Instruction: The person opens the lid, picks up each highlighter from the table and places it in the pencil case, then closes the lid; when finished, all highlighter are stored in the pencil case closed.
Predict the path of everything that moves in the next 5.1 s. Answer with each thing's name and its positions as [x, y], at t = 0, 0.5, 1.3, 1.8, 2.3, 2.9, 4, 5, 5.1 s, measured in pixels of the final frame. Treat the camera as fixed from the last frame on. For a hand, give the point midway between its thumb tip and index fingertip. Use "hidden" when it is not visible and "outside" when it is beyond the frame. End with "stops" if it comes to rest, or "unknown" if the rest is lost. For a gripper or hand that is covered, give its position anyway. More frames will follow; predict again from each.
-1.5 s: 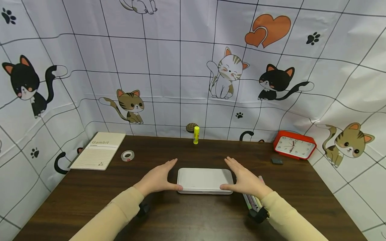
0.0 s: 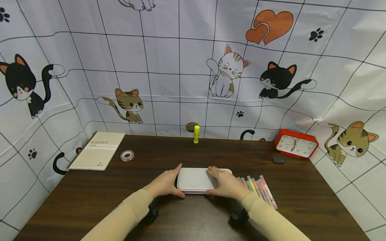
right hand: [203, 180] [204, 182] [204, 185] [205, 186] stops

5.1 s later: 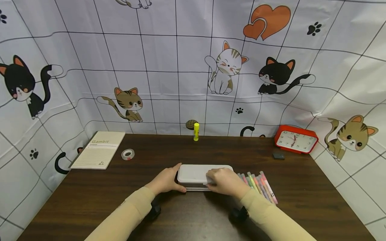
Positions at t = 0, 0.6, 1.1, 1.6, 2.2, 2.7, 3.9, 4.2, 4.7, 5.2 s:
white pencil case: [204, 177] [205, 178] [206, 178] [206, 177] [206, 175] [206, 172] stops
right hand: [207, 182] [207, 174] [213, 167] [222, 164] [226, 158] [225, 151] [224, 145] [224, 146] [237, 152] [251, 166]

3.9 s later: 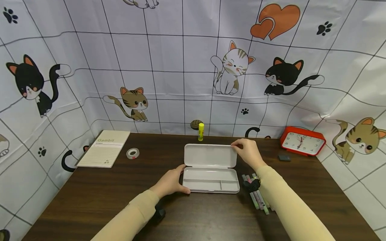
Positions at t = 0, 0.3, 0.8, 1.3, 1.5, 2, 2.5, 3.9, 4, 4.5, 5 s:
pink highlighter: [276, 189] [276, 189] [276, 189] [276, 189] [276, 189] [276, 189] [279, 189] [249, 173] [245, 172] [229, 170] [216, 171]
right hand: [229, 146] [230, 147] [242, 153] [257, 167] [264, 173] [270, 184] [273, 185] [242, 172] [239, 172] [224, 170] [213, 169]

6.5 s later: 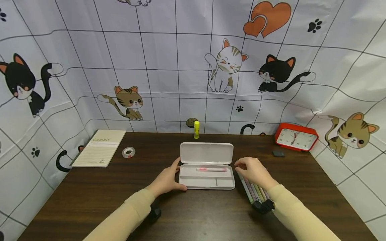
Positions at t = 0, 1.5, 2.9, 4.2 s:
coral orange highlighter: hidden [268, 189] [271, 177] [236, 170]
right hand: [233, 167] [262, 182] [265, 176] [230, 169]

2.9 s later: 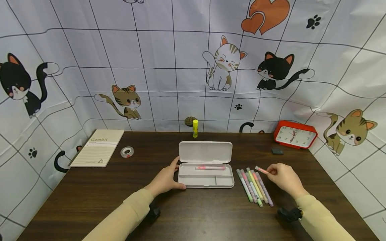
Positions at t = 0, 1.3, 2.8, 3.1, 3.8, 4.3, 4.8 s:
coral orange highlighter: [270, 175] [233, 169] [211, 170] stops
right hand: [264, 174] [228, 168] [212, 168] [218, 166] [234, 168] [249, 172] [258, 179]

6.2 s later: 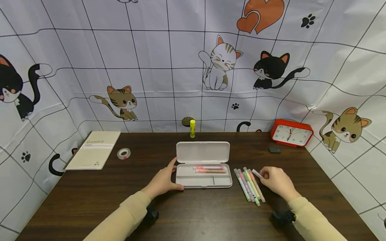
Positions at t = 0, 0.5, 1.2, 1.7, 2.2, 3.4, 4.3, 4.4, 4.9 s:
purple highlighter: [266, 181] [257, 174] [231, 169] [217, 170] [208, 173] stops
right hand: [258, 177] [248, 171] [223, 168] [209, 170] [203, 171] [226, 170] [248, 176] [250, 177] [252, 178]

